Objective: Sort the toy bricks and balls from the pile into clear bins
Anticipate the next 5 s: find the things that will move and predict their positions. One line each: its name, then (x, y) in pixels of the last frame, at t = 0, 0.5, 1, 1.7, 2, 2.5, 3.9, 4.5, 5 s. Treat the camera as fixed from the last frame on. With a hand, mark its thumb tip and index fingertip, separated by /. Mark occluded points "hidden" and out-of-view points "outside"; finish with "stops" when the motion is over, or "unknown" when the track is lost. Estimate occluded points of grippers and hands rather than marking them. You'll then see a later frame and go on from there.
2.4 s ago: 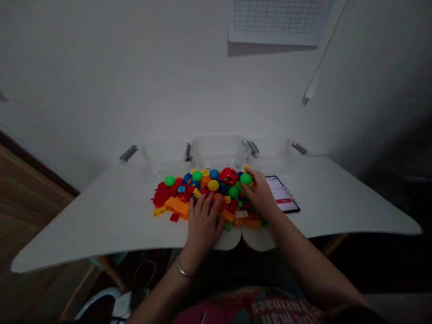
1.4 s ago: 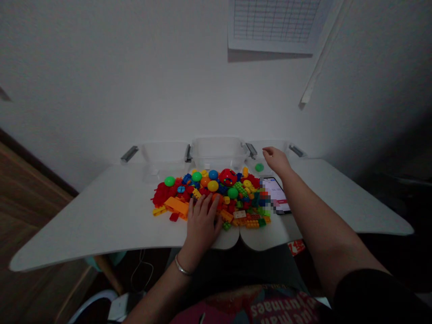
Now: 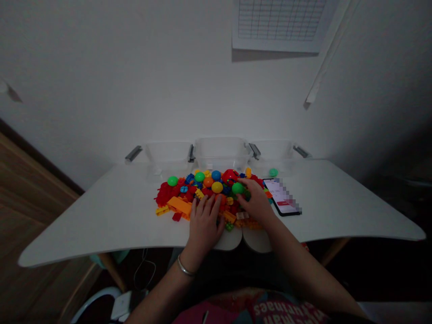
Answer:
green ball: (238, 189) (277, 149) (266, 165) (266, 165) (266, 165) (266, 165) hidden hidden hidden
large round red toy: (231, 177) (231, 177) (231, 177) (231, 177) (230, 178) (230, 177) (269, 147) (244, 160) (266, 152)
right hand: (239, 194)/(236, 181) (276, 154)/(276, 145) (271, 160)/(266, 159) (244, 173)/(245, 161) (230, 186)/(232, 169) (228, 183)/(230, 168) (265, 155)/(273, 139) (247, 169)/(238, 158) (261, 153)/(265, 148)

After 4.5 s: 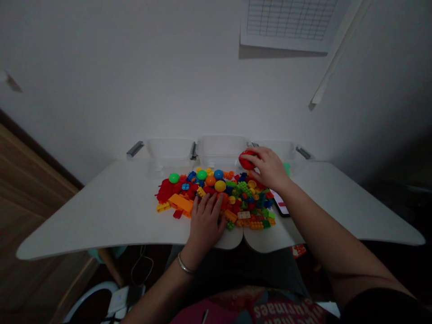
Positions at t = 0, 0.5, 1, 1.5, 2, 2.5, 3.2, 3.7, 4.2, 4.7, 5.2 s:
large round red toy: (248, 159) (269, 151) (263, 166) stops
yellow ball: (220, 186) (220, 186) (220, 186) (220, 186) (221, 185) (226, 182) (274, 154) (271, 158) (265, 166) stops
orange ball: (225, 199) (225, 199) (225, 199) (225, 199) (225, 199) (225, 199) (225, 199) (225, 199) (225, 199) (224, 197) (233, 187)
right hand: (251, 168)/(242, 157) (264, 153)/(269, 148) (264, 154)/(266, 159) (259, 155)/(257, 148) (218, 187)/(216, 174) (224, 184)/(222, 173) (273, 155)/(268, 152) (262, 160)/(266, 162) (253, 163)/(250, 159) (223, 203)/(219, 195) (233, 191)/(230, 181)

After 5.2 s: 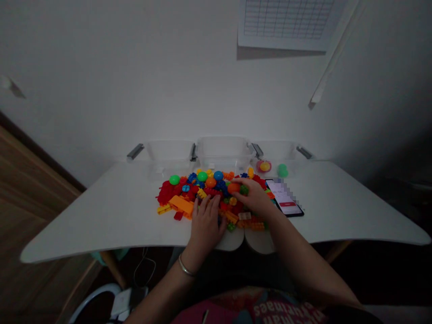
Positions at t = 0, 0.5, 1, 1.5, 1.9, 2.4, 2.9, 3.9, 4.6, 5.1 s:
orange ball: (234, 188) (277, 153) (271, 159) (272, 161) (273, 163) stops
blue ball: (218, 176) (218, 176) (218, 176) (218, 176) (218, 176) (217, 176) (219, 175) hidden (271, 173) (271, 173)
right hand: (233, 192)/(231, 182) (277, 158)/(273, 149) (274, 159)/(268, 158) (272, 158)/(271, 161) (256, 155)/(251, 154) (218, 175)/(212, 170) (220, 178)/(213, 171) (269, 158)/(267, 153) (231, 165)/(227, 157) (211, 184)/(210, 175)

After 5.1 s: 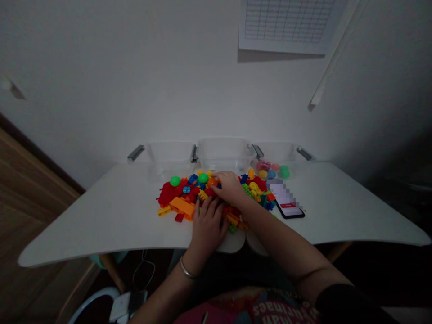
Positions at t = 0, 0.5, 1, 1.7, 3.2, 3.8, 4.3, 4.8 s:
orange ball: (213, 183) (213, 182) (213, 184) (228, 173) hidden (275, 174) (275, 174) hidden
green ball: (203, 178) (203, 178) (203, 178) (203, 178) (203, 178) (203, 177) (205, 179) (255, 153)
right hand: (212, 185)/(211, 177) (214, 185)/(212, 176) (225, 177)/(218, 170) (226, 177)/(226, 168) (262, 159)/(263, 147) (205, 179)/(200, 175) (207, 180)/(201, 175) (251, 158)/(254, 149)

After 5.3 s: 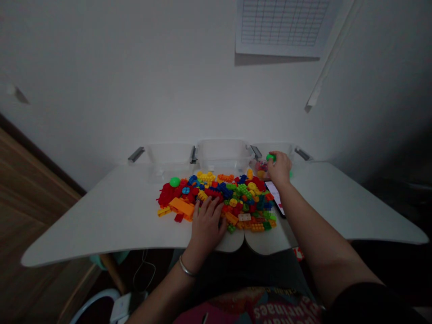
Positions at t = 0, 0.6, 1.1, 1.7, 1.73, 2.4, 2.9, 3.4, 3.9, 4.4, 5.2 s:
green ball: (271, 157) (274, 172) stops
green ball: (174, 183) (174, 183) (175, 181) (176, 179) (175, 179) (234, 189) (241, 192) (245, 189) (279, 150) (272, 160) (264, 167)
left hand: (224, 217)/(224, 205) (223, 216)/(225, 202) (196, 188)/(194, 177) (179, 182)/(174, 178) (178, 181)/(173, 177) (235, 191)/(231, 177) (232, 207)/(229, 186) (227, 218)/(228, 195) stops
right hand: (271, 160)/(269, 154) (262, 163)/(263, 153) (237, 194)/(233, 186) (237, 199)/(234, 192) (237, 199)/(234, 192) (237, 199)/(237, 184) (240, 198)/(238, 185) (243, 193)/(243, 182) (275, 153)/(278, 144) (273, 158)/(268, 156) (245, 195)/(245, 184)

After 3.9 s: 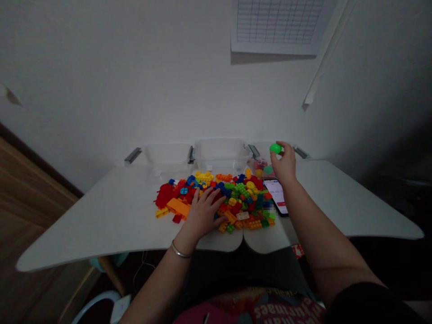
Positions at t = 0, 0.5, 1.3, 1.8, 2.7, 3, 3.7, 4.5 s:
green ball: (275, 148) (269, 158) (261, 166) stops
green, orange and yellow brick piece: hidden (242, 189) (242, 189) (243, 189) (236, 187) (235, 191) (204, 161) hidden
left hand: (225, 217)/(226, 198) (225, 216)/(226, 196) (225, 215)/(226, 196) (226, 215)/(226, 196) (232, 197)/(232, 178) (228, 193)/(233, 184) (198, 162)/(195, 151) (184, 161)/(186, 158)
right hand: (272, 152)/(275, 143) (271, 157)/(265, 155) (243, 195)/(243, 184) (245, 194)/(244, 184) (248, 186)/(242, 187) (241, 190)/(237, 190) (245, 189)/(241, 189) (244, 196)/(238, 194)

